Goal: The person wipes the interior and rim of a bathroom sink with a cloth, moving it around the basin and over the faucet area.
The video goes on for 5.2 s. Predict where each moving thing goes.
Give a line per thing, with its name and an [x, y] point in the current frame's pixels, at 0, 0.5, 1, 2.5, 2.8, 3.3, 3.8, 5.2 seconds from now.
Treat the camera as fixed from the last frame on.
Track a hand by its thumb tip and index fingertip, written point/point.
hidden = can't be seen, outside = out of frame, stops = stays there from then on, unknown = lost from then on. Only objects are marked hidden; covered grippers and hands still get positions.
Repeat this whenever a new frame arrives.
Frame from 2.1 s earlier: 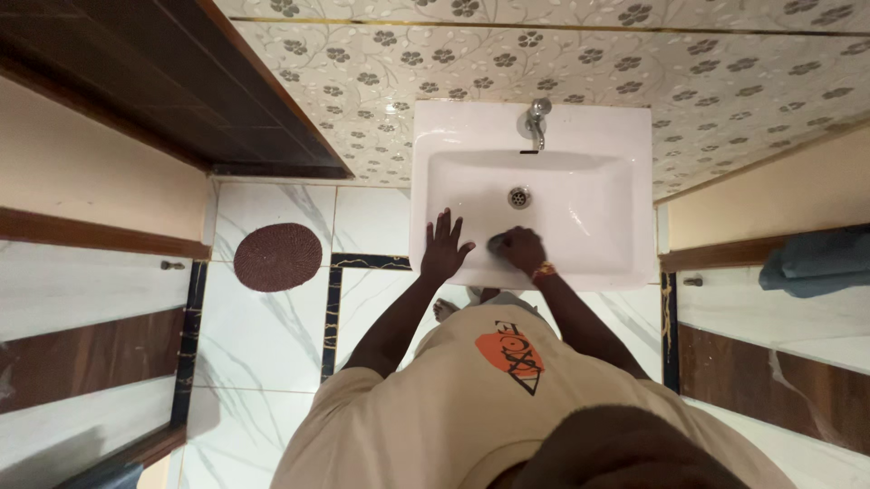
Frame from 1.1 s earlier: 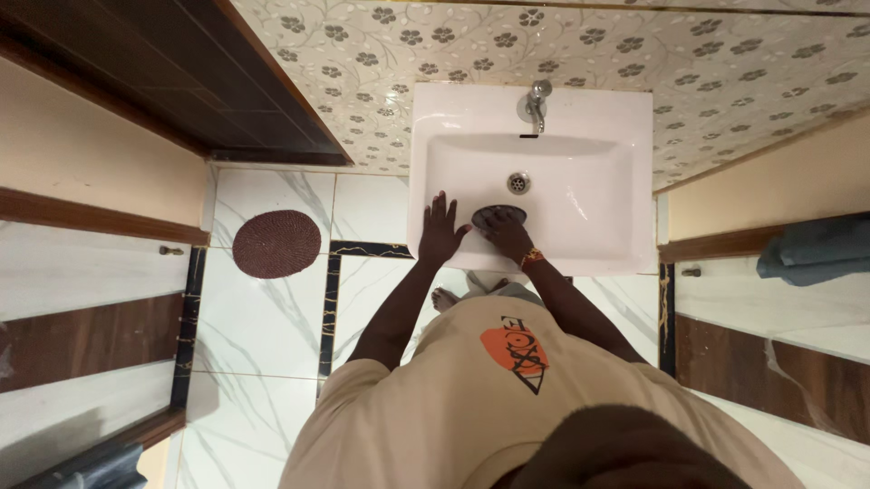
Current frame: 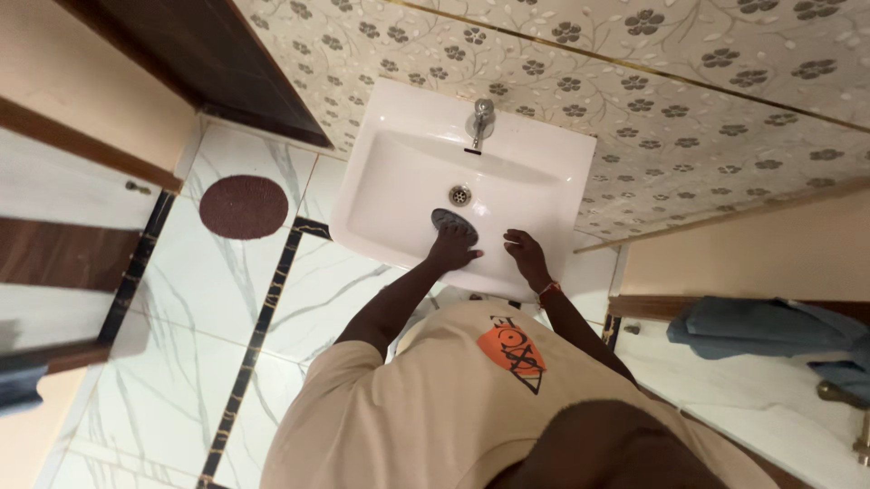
dark gray oval scrub brush: [454, 225] [413, 206] [477, 236] [434, 227] [414, 219] [492, 243] [438, 223] [487, 239]
left hand: [482, 254]/[475, 237] [457, 227]/[433, 201] [504, 257]/[498, 244] [454, 239]/[453, 232] [437, 221]/[434, 216] [499, 250]/[503, 239] [454, 227]/[453, 219] [498, 245]/[506, 235]
right hand: [505, 243]/[506, 230] [523, 248]/[521, 236] [531, 248]/[529, 238] [529, 248]/[528, 244] [528, 251]/[527, 245] [529, 251]/[528, 246] [531, 253]/[529, 246] [512, 261]/[524, 227]

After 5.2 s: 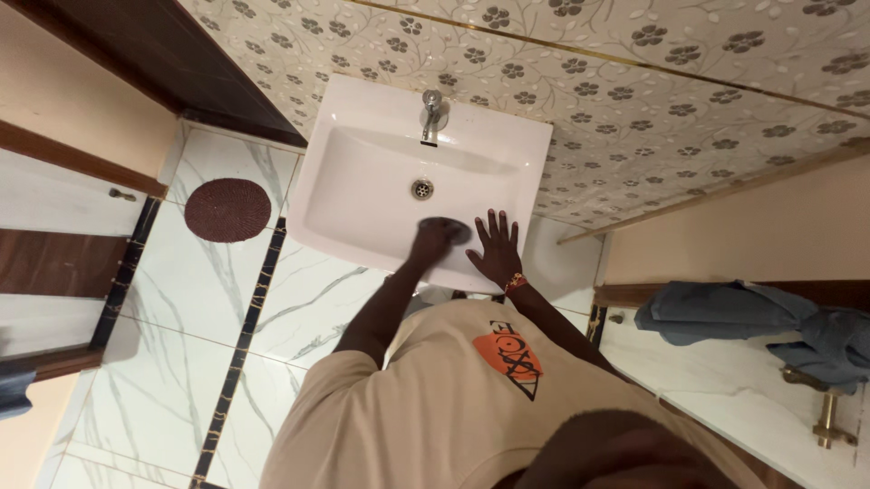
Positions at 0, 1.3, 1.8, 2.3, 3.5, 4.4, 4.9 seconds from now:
dark gray oval scrub brush: [443, 231] [392, 214] [436, 231] [381, 208] [400, 203] [384, 200] [417, 206]
left hand: [454, 237]/[462, 227] [406, 222]/[408, 212] [421, 240]/[430, 223] [367, 204]/[374, 183] [377, 216]/[389, 195] [369, 193]/[372, 185] [394, 206]/[406, 197]
right hand: [469, 253]/[479, 217] [476, 245]/[481, 225] [440, 259]/[443, 232] [363, 233]/[379, 205] [396, 218]/[423, 196] [381, 229]/[406, 197] [409, 231]/[436, 202]

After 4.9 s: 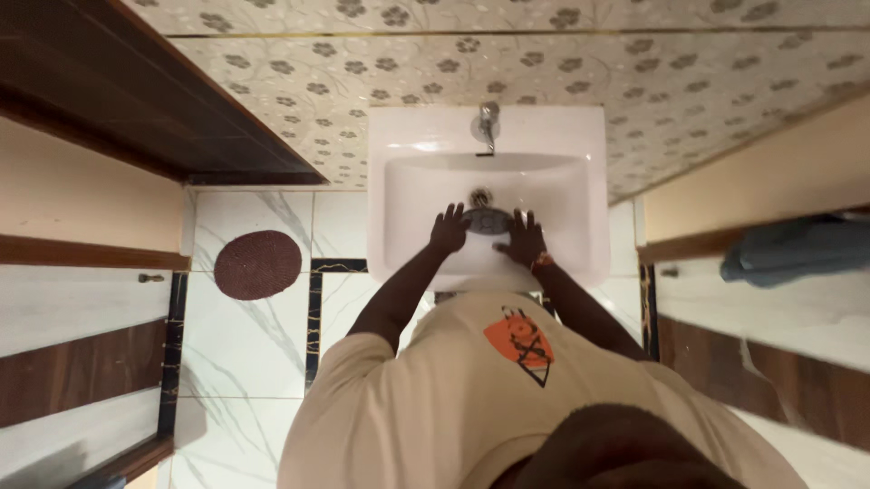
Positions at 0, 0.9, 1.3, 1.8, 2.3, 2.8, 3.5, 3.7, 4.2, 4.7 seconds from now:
dark gray oval scrub brush: [488, 221] [461, 223] [487, 230] [472, 236] [481, 219] [505, 214] [463, 216] [475, 218] [494, 210] [441, 218]
left hand: [465, 228]/[473, 216] [446, 227]/[439, 216] [468, 233]/[463, 229] [453, 252]/[453, 233] [468, 236]/[465, 222] [495, 229]/[503, 208] [457, 231]/[461, 209] [474, 232]/[474, 211] [489, 237]/[495, 202] [451, 242]/[441, 209]
right hand: [488, 248]/[505, 213] [478, 249]/[477, 214] [500, 230]/[506, 230] [473, 251]/[491, 229] [482, 242]/[482, 221] [500, 228]/[508, 215] [470, 227]/[468, 218] [479, 227]/[478, 217] [491, 226]/[496, 200] [443, 245]/[441, 210]

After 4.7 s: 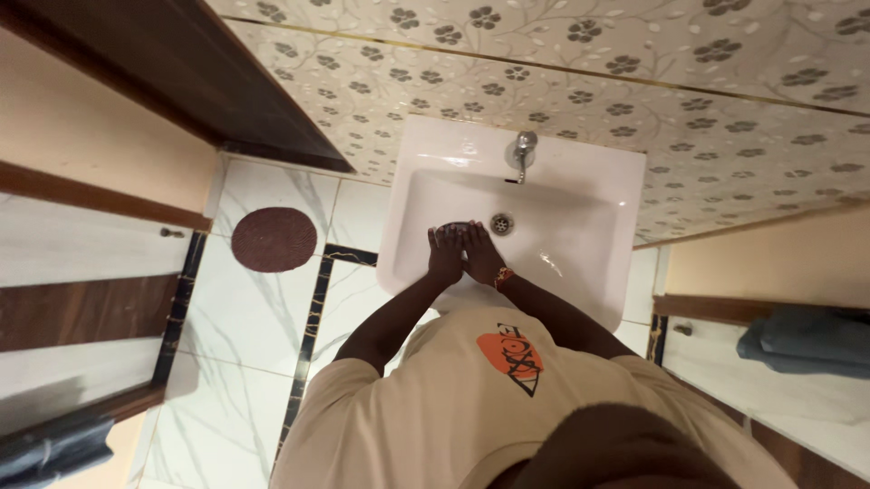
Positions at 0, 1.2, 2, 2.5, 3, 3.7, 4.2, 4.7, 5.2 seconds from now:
dark gray oval scrub brush: [458, 235] [481, 242] [502, 247] [483, 252] [493, 277] [530, 292] [525, 293] [527, 294] [518, 290]
left hand: [464, 260]/[460, 226] [479, 264]/[485, 234] [506, 272]/[510, 237] [480, 264]/[491, 241] [488, 285]/[498, 267] [520, 299]/[532, 281] [522, 298]/[526, 280] [526, 294]/[525, 283] [520, 289]/[518, 277]
right hand: [455, 263]/[460, 228] [465, 265]/[486, 231] [484, 272]/[503, 237] [480, 267]/[486, 245] [485, 284]/[494, 269] [530, 294]/[531, 285] [527, 297]/[528, 291] [530, 298]/[526, 291] [518, 291]/[515, 284]

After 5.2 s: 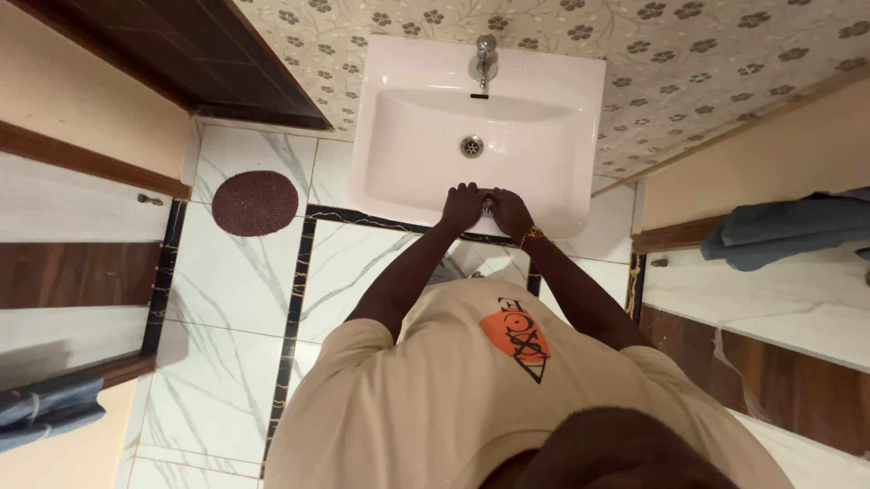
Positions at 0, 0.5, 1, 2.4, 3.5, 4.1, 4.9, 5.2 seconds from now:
dark gray oval scrub brush: [487, 202] [451, 198] [399, 160] [404, 96] [417, 41] [404, 44] [399, 44] [421, 58]
left hand: [489, 201]/[487, 192] [450, 197]/[452, 191] [386, 180]/[395, 155] [395, 125]/[387, 85] [398, 127]/[392, 93] [400, 107]/[409, 75] [413, 75]/[415, 41] [434, 92]/[437, 55]
right hand: [486, 200]/[484, 196] [445, 201]/[450, 198] [394, 166]/[398, 156] [405, 109]/[408, 81] [417, 56]/[411, 28] [420, 55]/[410, 33] [479, 88]/[481, 36] [481, 89]/[481, 37]

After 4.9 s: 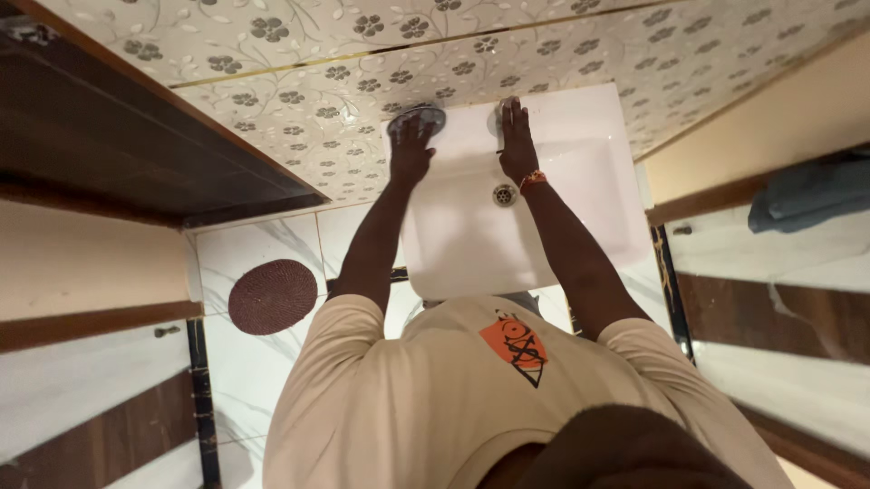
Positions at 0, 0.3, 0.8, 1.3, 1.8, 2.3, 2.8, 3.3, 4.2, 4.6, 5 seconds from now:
dark gray oval scrub brush: [416, 124] [443, 131] [439, 127] [431, 116] [445, 118] [444, 142] [442, 149] [444, 137] [435, 232] [430, 214] [444, 226]
left hand: [437, 149]/[432, 117] [463, 159]/[459, 125] [454, 145]/[454, 120] [447, 145]/[446, 112] [449, 148]/[458, 118] [442, 162]/[457, 126] [441, 169]/[455, 129] [436, 157]/[454, 125] [444, 227]/[465, 230] [439, 199]/[464, 196] [425, 204]/[448, 183]
right hand: [512, 146]/[506, 99] [513, 146]/[506, 100] [517, 146]/[509, 102] [510, 148]/[509, 105] [468, 202]/[478, 174] [446, 255]/[470, 224] [449, 232]/[481, 205] [421, 222]/[454, 209] [435, 240]/[441, 240] [424, 207]/[434, 211] [434, 220]/[442, 224]

